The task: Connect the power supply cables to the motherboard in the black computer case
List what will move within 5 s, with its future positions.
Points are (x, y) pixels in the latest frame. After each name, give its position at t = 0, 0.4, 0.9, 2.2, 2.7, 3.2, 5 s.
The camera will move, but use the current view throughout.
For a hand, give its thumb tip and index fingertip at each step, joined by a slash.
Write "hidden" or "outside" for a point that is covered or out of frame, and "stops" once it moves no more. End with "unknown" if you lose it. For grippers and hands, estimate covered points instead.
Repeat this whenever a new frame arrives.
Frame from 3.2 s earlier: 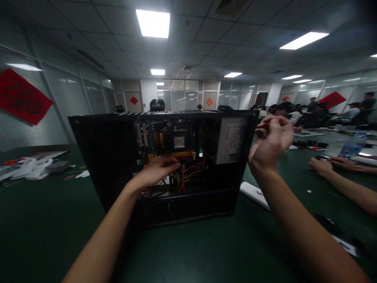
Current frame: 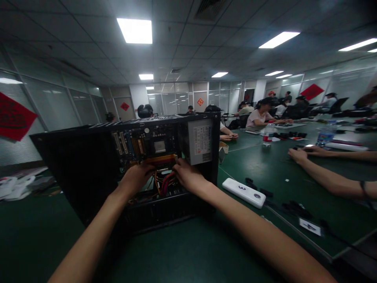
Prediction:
left hand: (154, 170)/(157, 170) (155, 176)/(158, 174) (157, 174)/(158, 171) (158, 174)/(159, 175) (158, 173)/(159, 175) (158, 173)/(160, 176) (158, 174)/(154, 180)
right hand: (178, 173)/(174, 172) (177, 176)/(173, 175) (176, 179)/(173, 176) (168, 171)/(166, 171) (168, 171)/(167, 171) (172, 172)/(169, 173) (171, 172)/(171, 173)

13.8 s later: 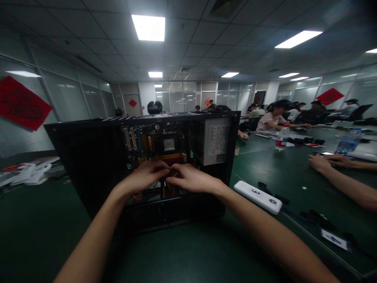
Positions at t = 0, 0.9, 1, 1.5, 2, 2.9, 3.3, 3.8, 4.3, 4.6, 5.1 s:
multicolored power cable bundle with connector: (170, 183) (170, 175) (170, 174) (172, 175) (173, 171) (172, 179) stops
left hand: (170, 171)/(171, 174) (162, 169)/(164, 160) (164, 168)/(166, 156) (166, 167)/(166, 153) (163, 166)/(168, 162) (165, 173)/(170, 170) (164, 173)/(168, 171) (164, 173)/(167, 170) stops
right hand: (167, 179)/(167, 176) (171, 160)/(167, 160) (171, 160)/(167, 160) (171, 160)/(168, 162) (176, 156)/(170, 155) (181, 173)/(178, 172) (181, 175)/(178, 173) stops

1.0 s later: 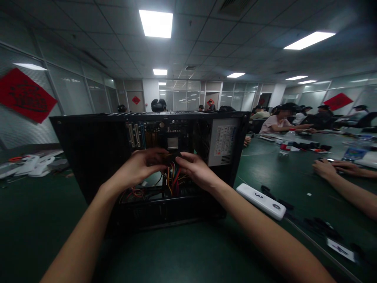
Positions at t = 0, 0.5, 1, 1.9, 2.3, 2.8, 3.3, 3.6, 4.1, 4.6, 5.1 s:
multicolored power cable bundle with connector: (174, 173) (175, 174) (177, 170) (175, 178) (173, 180) (173, 179) (173, 179) (172, 179) (172, 180) (172, 181) (171, 178)
left hand: (168, 167)/(170, 155) (170, 166)/(170, 152) (166, 165)/(171, 161) (168, 171)/(172, 169) (167, 172)/(171, 169) (167, 172)/(169, 169) (166, 172)/(169, 169) (167, 173)/(167, 171) stops
right hand: (176, 159)/(171, 159) (176, 159)/(172, 161) (180, 155)/(174, 154) (184, 172)/(181, 172) (183, 175)/(180, 173) (183, 176)/(180, 174) (182, 177)/(179, 174) (182, 177)/(179, 174) (182, 177)/(178, 174) (182, 177)/(178, 175) (178, 173)/(175, 172)

